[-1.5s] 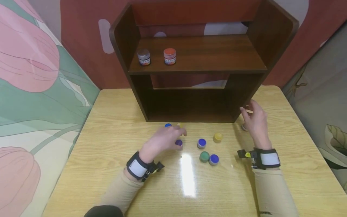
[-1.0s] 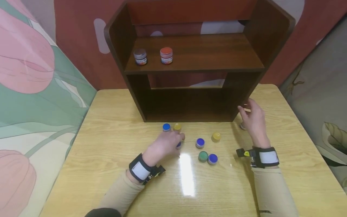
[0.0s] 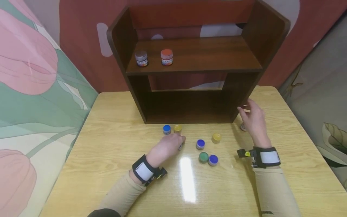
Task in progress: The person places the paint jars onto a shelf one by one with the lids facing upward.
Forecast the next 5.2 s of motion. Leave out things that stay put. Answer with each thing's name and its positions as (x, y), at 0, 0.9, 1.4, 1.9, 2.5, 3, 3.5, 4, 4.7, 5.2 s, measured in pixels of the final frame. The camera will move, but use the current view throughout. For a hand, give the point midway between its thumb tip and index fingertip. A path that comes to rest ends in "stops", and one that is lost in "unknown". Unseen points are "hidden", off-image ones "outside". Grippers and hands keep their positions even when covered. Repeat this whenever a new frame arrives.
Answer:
paint jar with purple lid: (180, 146) (181, 146) (183, 143) (187, 136) (187, 131) (186, 127) (187, 123) (187, 122) (185, 120) (186, 118)
left hand: (180, 145) (181, 146) (185, 142) (192, 134) (194, 129) (191, 125) (191, 124) (190, 122) (189, 120) (190, 118)

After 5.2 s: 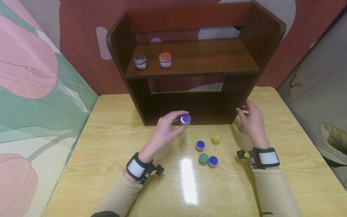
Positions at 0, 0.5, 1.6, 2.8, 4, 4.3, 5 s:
paint jar with purple lid: (185, 120) (187, 115) (190, 107) (194, 92) (193, 84) (192, 82) (193, 77)
left hand: (189, 120) (190, 115) (194, 107) (199, 91) (197, 83) (197, 81) (197, 74)

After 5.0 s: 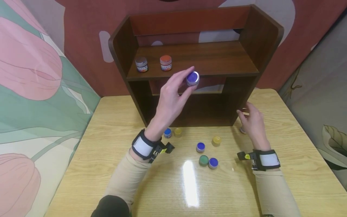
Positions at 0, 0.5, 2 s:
paint jar with purple lid: (192, 79) (193, 74) (194, 62)
left hand: (197, 77) (197, 72) (198, 59)

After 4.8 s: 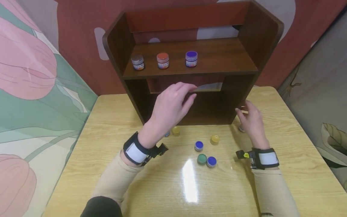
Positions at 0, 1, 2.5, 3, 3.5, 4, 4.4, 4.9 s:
paint jar with light blue lid: (168, 134) (168, 134) (168, 134) (167, 130) (168, 130) (168, 128) (167, 122) (169, 117)
left hand: (197, 92) (176, 118) (168, 132) (169, 133) (169, 132) (169, 129) (172, 123) (174, 117)

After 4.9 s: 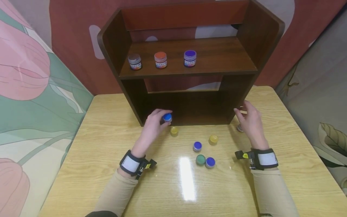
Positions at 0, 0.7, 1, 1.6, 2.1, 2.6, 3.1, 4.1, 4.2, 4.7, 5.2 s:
paint jar with light blue lid: (168, 118) (172, 116) (175, 117) (178, 115) (182, 114) (187, 112) (195, 107) (207, 94) (208, 92) (209, 86) (212, 80)
left hand: (173, 117) (176, 116) (179, 117) (182, 115) (186, 114) (191, 111) (197, 107) (208, 93) (210, 92) (211, 86) (214, 79)

